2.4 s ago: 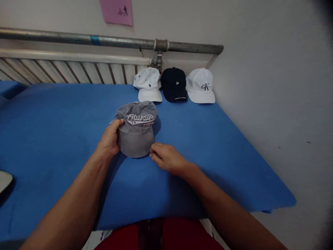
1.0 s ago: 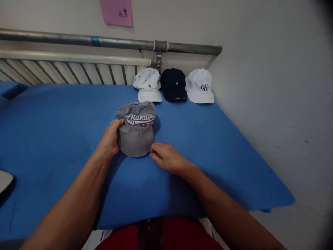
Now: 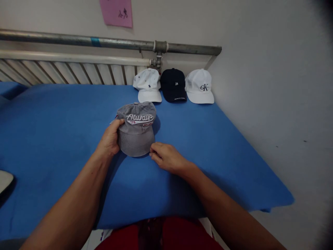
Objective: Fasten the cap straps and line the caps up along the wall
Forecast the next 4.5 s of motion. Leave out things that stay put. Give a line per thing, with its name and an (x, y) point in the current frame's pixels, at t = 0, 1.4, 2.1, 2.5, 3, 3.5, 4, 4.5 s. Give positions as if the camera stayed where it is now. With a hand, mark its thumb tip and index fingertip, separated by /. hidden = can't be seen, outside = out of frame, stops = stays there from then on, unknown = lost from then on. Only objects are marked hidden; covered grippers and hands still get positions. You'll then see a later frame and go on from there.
gray Always baseball cap: (136, 128) (136, 129) (136, 128) (135, 127) (130, 118) (143, 130) (140, 135) (144, 138)
left hand: (125, 119)/(126, 119) (125, 120)/(126, 119) (125, 120)/(126, 118) (124, 118)/(125, 116) (117, 112)/(117, 110) (126, 119)/(127, 115) (113, 117)/(114, 113) (124, 118)/(129, 116)
right hand: (152, 153)/(153, 157) (152, 154)/(152, 157) (152, 153)/(152, 156) (152, 150)/(152, 153) (154, 123)/(154, 123) (159, 121)/(157, 116) (159, 128)/(152, 121) (161, 125)/(158, 120)

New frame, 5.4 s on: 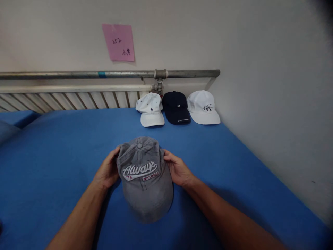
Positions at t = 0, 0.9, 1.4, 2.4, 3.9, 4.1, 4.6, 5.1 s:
gray Always baseball cap: (144, 178) (145, 180) (143, 184) (147, 187) (147, 187) (147, 188) (147, 187) (142, 186)
left hand: (123, 149)/(125, 148) (122, 162)/(122, 157) (117, 165)/(119, 158) (137, 167)/(138, 166) (140, 168)/(141, 164) (140, 168)/(140, 164) (140, 168)/(141, 162) (127, 154)/(128, 153)
right hand: (163, 158)/(159, 153) (163, 156)/(159, 155) (159, 159)/(160, 154) (158, 160)/(158, 157) (155, 159)/(154, 157) (155, 160)/(155, 157) (155, 160)/(153, 154) (153, 160)/(150, 156)

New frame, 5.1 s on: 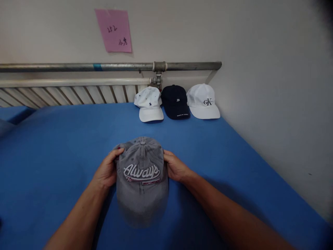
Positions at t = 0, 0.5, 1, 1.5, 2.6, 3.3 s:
left hand: (126, 150)/(127, 148) (130, 155)/(134, 152) (133, 161)/(134, 154) (130, 162)/(133, 153) (127, 164)/(133, 159) (128, 163)/(133, 157)

